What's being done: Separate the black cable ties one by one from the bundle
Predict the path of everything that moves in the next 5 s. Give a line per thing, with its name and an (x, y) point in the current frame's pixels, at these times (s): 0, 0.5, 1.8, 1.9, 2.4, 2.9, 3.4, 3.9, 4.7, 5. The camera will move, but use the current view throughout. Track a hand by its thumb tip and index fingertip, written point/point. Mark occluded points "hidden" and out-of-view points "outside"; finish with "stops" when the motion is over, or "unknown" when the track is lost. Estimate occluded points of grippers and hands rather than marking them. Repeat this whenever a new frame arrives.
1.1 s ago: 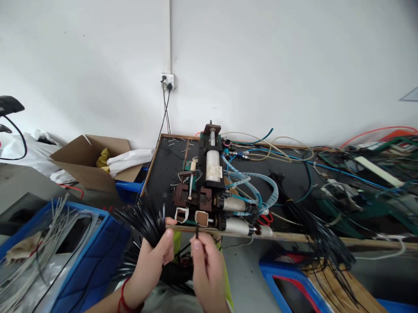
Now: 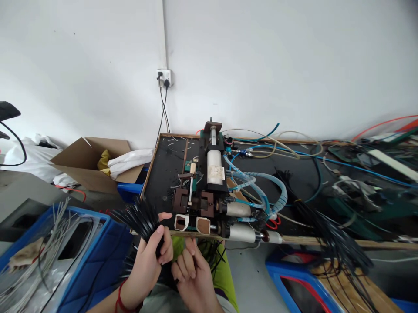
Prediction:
bundle of black cable ties: (147, 226) (148, 226) (158, 256) (153, 256) (145, 239) (139, 233) (138, 231) (141, 235) (164, 257) (150, 247)
black cable tie: hidden hidden (190, 247) (192, 256) (181, 255) (189, 239) (188, 237) (189, 239) hidden hidden
black cable tie: hidden hidden hidden hidden hidden hidden hidden hidden (189, 249) (198, 249)
left hand: (162, 224)/(167, 216) (165, 224)/(164, 233) (181, 261)/(183, 263) (176, 253)/(177, 259) (171, 236)/(167, 239) (155, 224)/(159, 220) (154, 226)/(157, 224) (161, 229)/(164, 232) (186, 262)/(187, 277) (173, 243)/(181, 240)
right hand: (195, 241)/(191, 255) (191, 240)/(190, 254) (182, 252)/(182, 270) (193, 251)/(187, 262) (179, 261)/(176, 276) (191, 242)/(187, 255) (189, 243)/(189, 254) (191, 239)/(186, 252) (188, 257)/(182, 259) (201, 252)/(192, 253)

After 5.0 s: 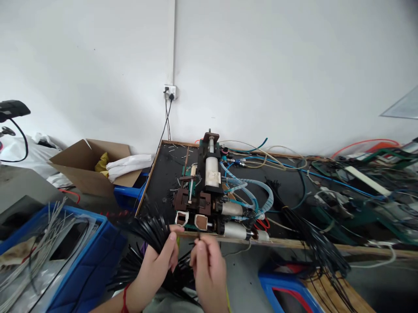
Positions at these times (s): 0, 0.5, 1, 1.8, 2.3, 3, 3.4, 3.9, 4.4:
bundle of black cable ties: (155, 237) (152, 227) (151, 224) (150, 234) (167, 244) (151, 229) (148, 224) stops
black cable tie: (198, 239) (186, 250) (188, 233) (191, 245) hidden hidden hidden hidden hidden
black cable tie: hidden hidden hidden hidden (193, 245) (183, 245) (191, 233) (188, 229) (188, 229)
left hand: (177, 233)/(182, 233) (172, 223)/(173, 213) (167, 224)/(169, 231) (172, 233)/(168, 234) (187, 251)/(185, 252) (176, 227)/(176, 223) (163, 220)/(173, 213) (162, 220)/(170, 212) (162, 220)/(164, 233)
right hand: (200, 241)/(192, 243) (190, 254)/(182, 270) (187, 238)/(186, 247) (192, 252)/(187, 265) (200, 249)/(195, 246) (183, 249)/(178, 265) (189, 235)/(190, 248) (188, 232)/(188, 245) (187, 230)/(185, 241)

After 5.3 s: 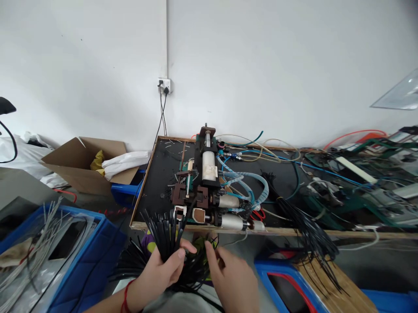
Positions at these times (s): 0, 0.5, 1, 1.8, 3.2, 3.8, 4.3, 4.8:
bundle of black cable ties: (166, 243) (170, 245) (151, 228) (152, 214) (159, 236) (156, 230) (148, 221) (148, 221)
black cable tie: hidden hidden hidden hidden hidden (178, 231) (192, 225) (186, 222)
left hand: (182, 247)/(191, 250) (186, 254)/(192, 263) (168, 225)/(176, 220) (165, 214)/(168, 223) (178, 234)/(173, 238) (174, 226)/(174, 233) (162, 217)/(166, 213) (164, 217)/(165, 231)
right hand: (208, 245)/(214, 267) (195, 228)/(187, 228) (193, 232)/(187, 238) (185, 228)/(186, 241) (204, 241)/(205, 251) (182, 235)/(177, 245) (191, 226)/(186, 239) (184, 225)/(185, 238)

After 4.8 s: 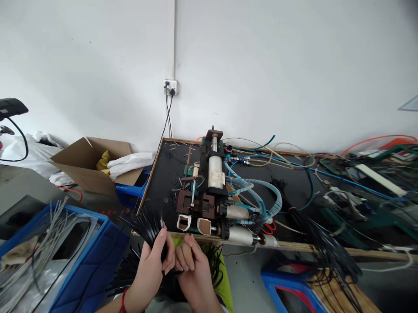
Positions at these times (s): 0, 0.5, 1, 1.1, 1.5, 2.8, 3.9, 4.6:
bundle of black cable ties: (150, 231) (149, 234) (152, 242) (157, 247) (148, 245) (145, 235) (157, 247) (150, 237)
black cable tie: (190, 234) (191, 233) (235, 281) hidden hidden hidden hidden hidden
black cable tie: hidden hidden hidden hidden (212, 244) (189, 237) hidden hidden
left hand: (167, 228)/(168, 243) (171, 230)/(165, 241) (173, 243)/(167, 246) (180, 249)/(174, 253) (171, 240)/(172, 245) (163, 230)/(167, 234) (178, 247)/(177, 251) (176, 235)/(175, 241)
right hand: (188, 237)/(189, 252) (193, 234)/(187, 246) (227, 271)/(240, 306) (211, 259)/(210, 269) (207, 246)/(196, 252) (188, 238)/(188, 255) unknown

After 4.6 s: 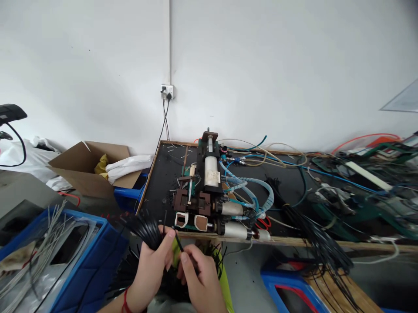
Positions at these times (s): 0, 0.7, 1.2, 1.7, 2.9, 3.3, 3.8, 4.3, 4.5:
bundle of black cable ties: (149, 233) (142, 231) (142, 230) (145, 232) (146, 233) (144, 229) (142, 227) (147, 234) (150, 237)
black cable tie: (180, 246) (186, 231) (185, 231) (188, 233) hidden hidden hidden hidden hidden
black cable tie: hidden hidden hidden hidden (181, 252) (189, 235) (187, 232) (188, 235) (195, 242)
left hand: (174, 230)/(173, 237) (160, 225)/(165, 227) (160, 225)/(163, 227) (166, 227)/(164, 234) (170, 228)/(173, 228) (160, 225)/(164, 225) (155, 226)/(159, 225) (164, 230)/(166, 238) (168, 233)/(171, 236)
right hand: (181, 253)/(176, 264) (183, 234)/(183, 247) (184, 233)/(183, 247) (188, 234)/(179, 242) (184, 254)/(180, 276) (192, 236)/(186, 246) (188, 233)/(184, 244) (190, 235)/(182, 248) (194, 248)/(184, 260)

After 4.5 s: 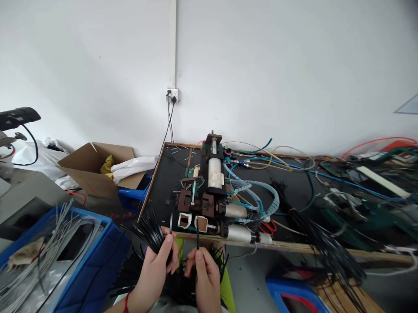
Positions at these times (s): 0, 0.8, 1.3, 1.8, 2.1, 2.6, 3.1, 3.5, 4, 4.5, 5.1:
bundle of black cable ties: (153, 237) (161, 248) (148, 232) (146, 227) (146, 226) (151, 229) (155, 241) (163, 244) (155, 237) (147, 229) (147, 227)
black cable tie: hidden (200, 246) (180, 251) (190, 234) (190, 234) (191, 235) hidden hidden hidden hidden hidden
black cable tie: hidden hidden hidden hidden hidden hidden hidden (187, 236) (182, 243) (190, 237) (188, 235)
left hand: (171, 233)/(174, 236) (181, 244)/(185, 254) (170, 227)/(173, 224) (163, 224)/(167, 225) (160, 224)/(165, 225) (168, 228)/(166, 241) (176, 240)/(176, 241) (184, 247)/(186, 249) (178, 235)/(177, 238) (165, 223)/(169, 226) (165, 224)/(170, 227)
right hand: (196, 249)/(186, 261) (196, 245)/(188, 258) (183, 254)/(179, 275) (187, 238)/(189, 253) (188, 237)/(191, 252) (193, 237)/(187, 252) (215, 267)/(216, 284) (187, 242)/(183, 252) (184, 251)/(178, 256) (193, 234)/(185, 244) (190, 233)/(185, 243)

